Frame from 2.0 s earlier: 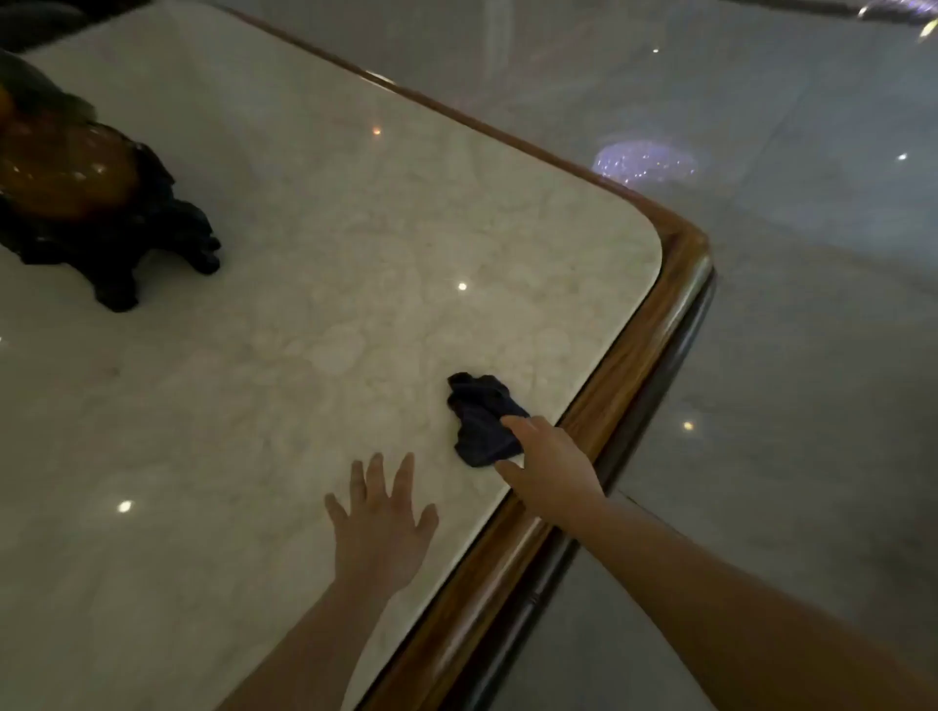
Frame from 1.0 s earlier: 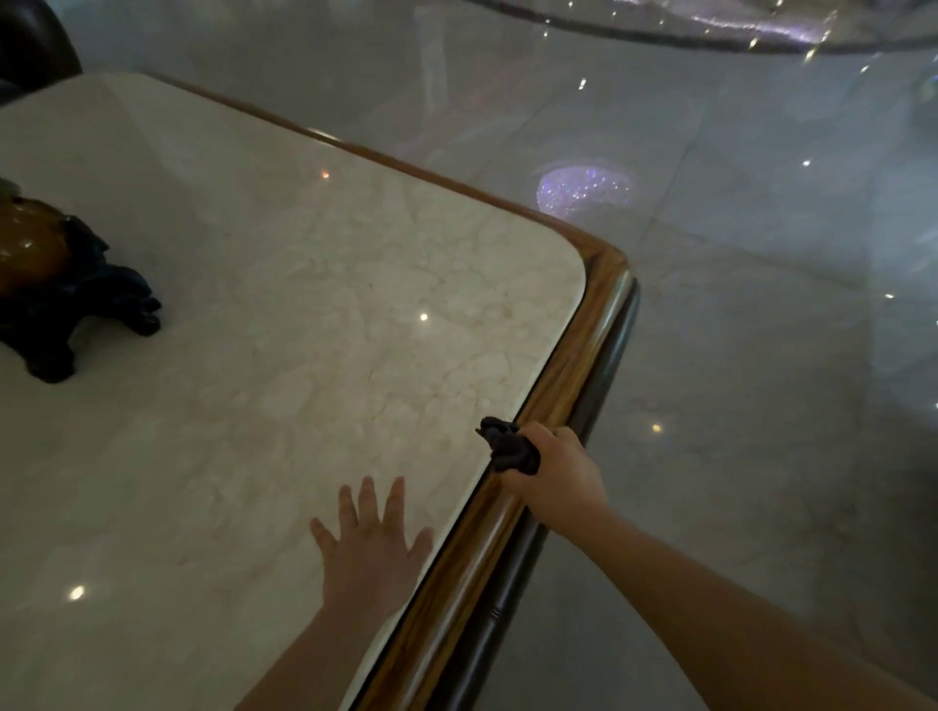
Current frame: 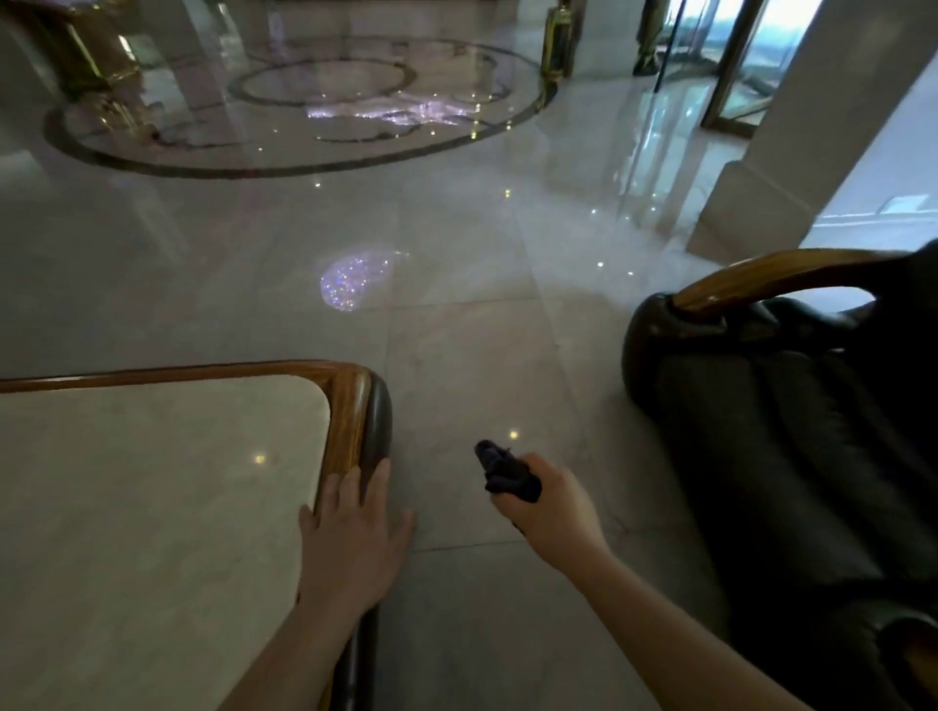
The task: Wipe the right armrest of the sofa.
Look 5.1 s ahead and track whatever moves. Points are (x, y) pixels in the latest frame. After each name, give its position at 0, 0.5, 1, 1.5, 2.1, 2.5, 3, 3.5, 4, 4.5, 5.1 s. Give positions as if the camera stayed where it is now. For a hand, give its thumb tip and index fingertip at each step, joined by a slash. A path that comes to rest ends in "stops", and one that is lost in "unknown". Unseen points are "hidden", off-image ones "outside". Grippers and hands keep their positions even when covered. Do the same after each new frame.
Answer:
dark navy cloth: (507, 472) (793, 631) outside outside outside outside outside outside outside outside outside
left hand: (408, 502)/(380, 454) (614, 543)/(597, 467) outside outside outside outside outside outside outside outside outside
right hand: (493, 494)/(513, 490) (753, 637)/(776, 631) outside outside outside outside outside outside outside outside outside

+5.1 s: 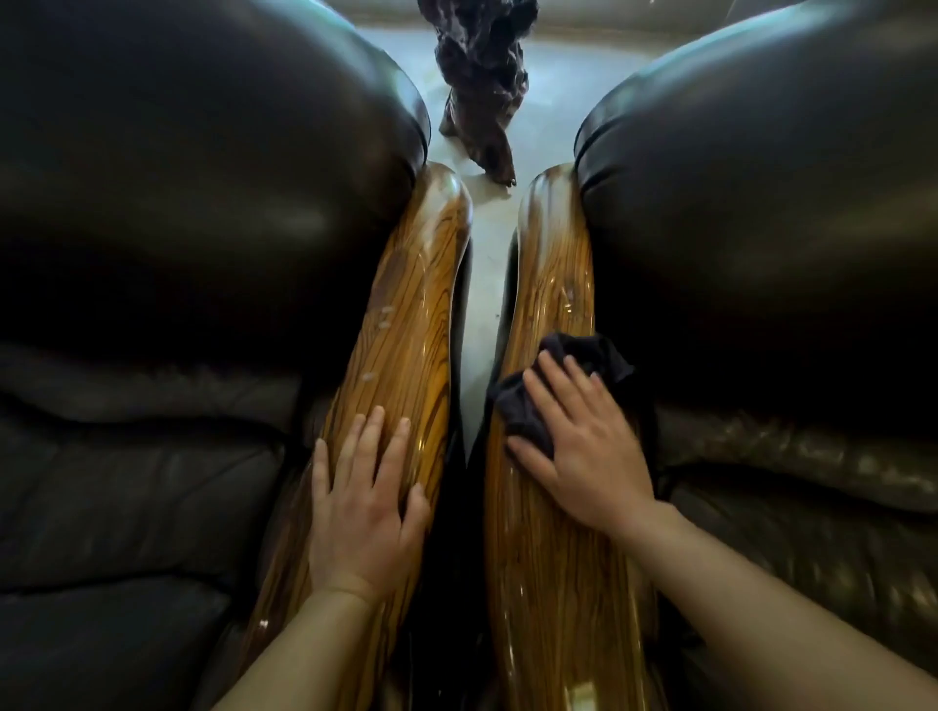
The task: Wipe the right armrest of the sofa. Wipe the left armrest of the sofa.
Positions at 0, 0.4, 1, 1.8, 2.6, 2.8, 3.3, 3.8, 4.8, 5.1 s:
dark navy cloth: (555, 386) (572, 376) (561, 341) (530, 297) (521, 293) (522, 312) (566, 262) (539, 585) (360, 379) (360, 430)
left hand: (416, 490)/(404, 424) (409, 490)/(399, 428) (403, 487)/(389, 426) (405, 488)/(388, 431) (404, 486)/(389, 429) (402, 488)/(388, 431) (402, 479)/(386, 423) (402, 481)/(384, 425) (348, 499)/(338, 443) (348, 500)/(339, 445)
right hand: (512, 437)/(529, 374) (541, 413)/(562, 362) (546, 356)/(574, 316) (524, 329)/(539, 272) (518, 298)/(518, 271) (508, 331)/(520, 295) (537, 282)/(573, 252) (546, 662)/(514, 605) (365, 379)/(372, 336) (374, 470)/(363, 431)

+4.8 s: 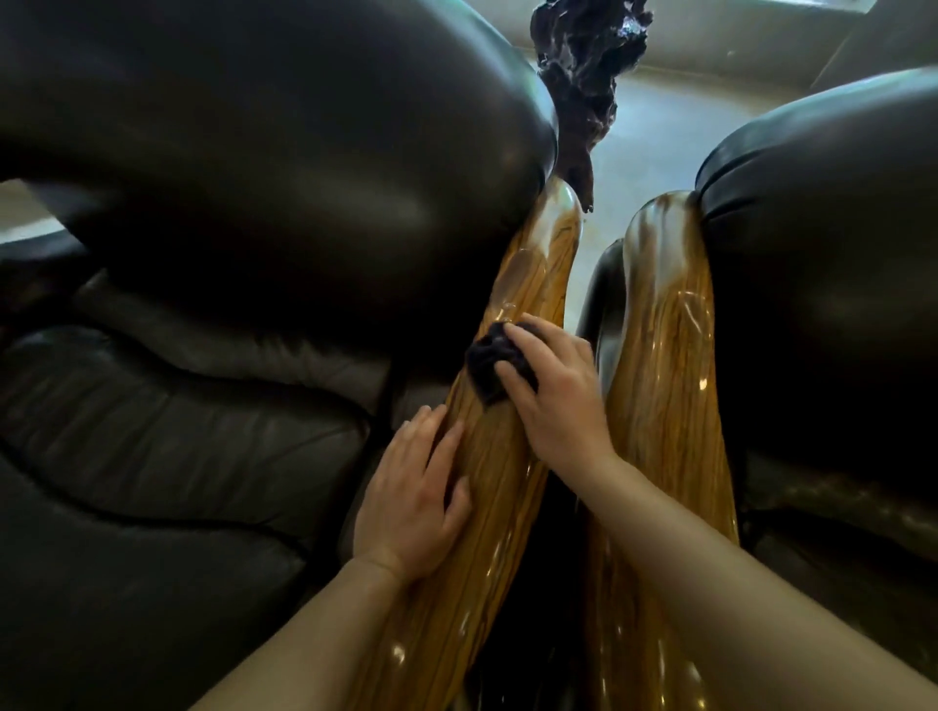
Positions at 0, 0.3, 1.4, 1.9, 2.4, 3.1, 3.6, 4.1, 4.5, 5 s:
dark navy cloth: (495, 361) (481, 411) (503, 287) (472, 317) (521, 294) (470, 488) (428, 588) (354, 548) (453, 470) (499, 457)
left hand: (463, 475)/(455, 421) (462, 476)/(455, 423) (479, 496)/(477, 426) (482, 505)/(484, 435) (482, 500)/(484, 430) (439, 620)/(422, 530) outside/(380, 650) outside/(390, 653) outside/(389, 652) (441, 689)/(429, 607)
right hand: (503, 361)/(510, 321) (493, 451)/(482, 413) (501, 306)/(507, 289) (480, 320)/(473, 301) (513, 318)/(531, 288) (444, 547)/(430, 501) (412, 673)/(383, 633) (377, 548)/(348, 536) (444, 520)/(434, 467) (499, 510)/(495, 485)

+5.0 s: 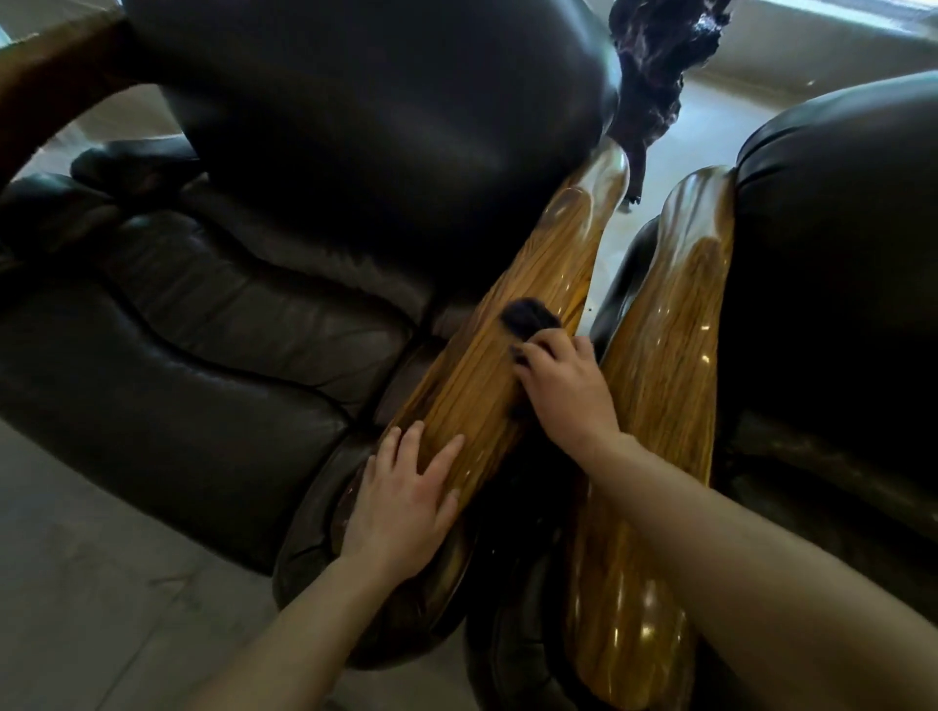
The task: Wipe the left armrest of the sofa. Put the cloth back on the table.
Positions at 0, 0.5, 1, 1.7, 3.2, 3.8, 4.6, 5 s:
dark navy cloth: (529, 330) (636, 492) (619, 382) (717, 352) hidden hidden hidden hidden
left hand: (457, 488)/(455, 432) (486, 491)/(476, 424) (454, 457)/(438, 373) (69, 341)/(15, 48) unknown
right hand: (522, 371)/(522, 354) (627, 517)/(631, 480) (589, 360)/(594, 346) (609, 149)/(615, 162) unknown

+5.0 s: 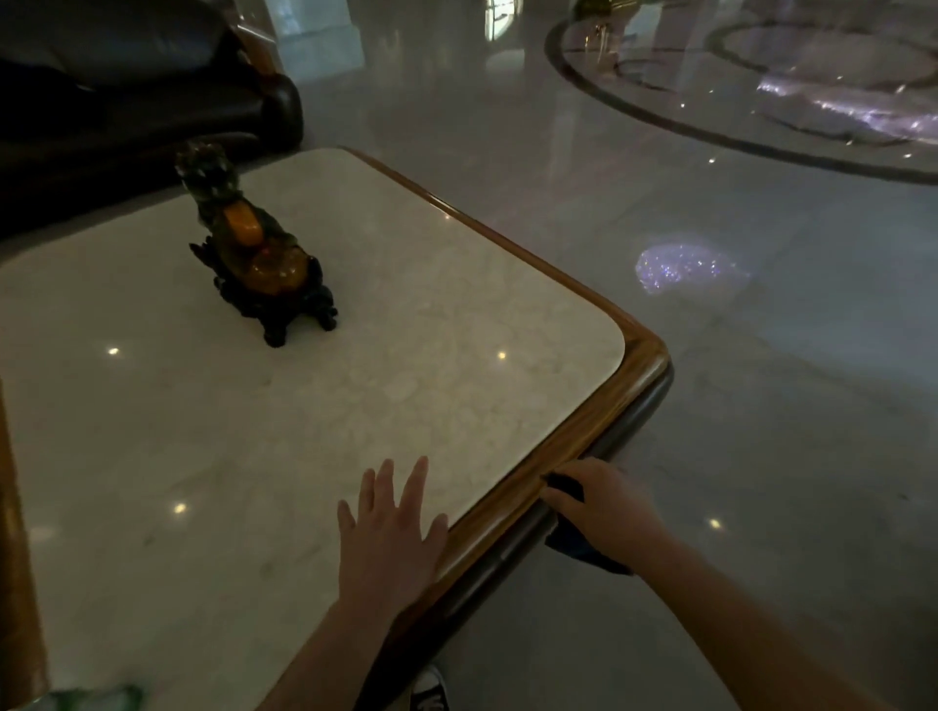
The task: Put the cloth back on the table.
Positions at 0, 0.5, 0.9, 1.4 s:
dark navy cloth: (575, 525) (505, 491) (470, 461) (465, 453)
left hand: (441, 508)/(417, 452) (431, 493)/(417, 459) (440, 491)/(424, 465) (443, 496)/(424, 471)
right hand: (539, 486)/(545, 487) (485, 467)/(492, 473) (461, 453)/(465, 446) (453, 466)/(461, 433)

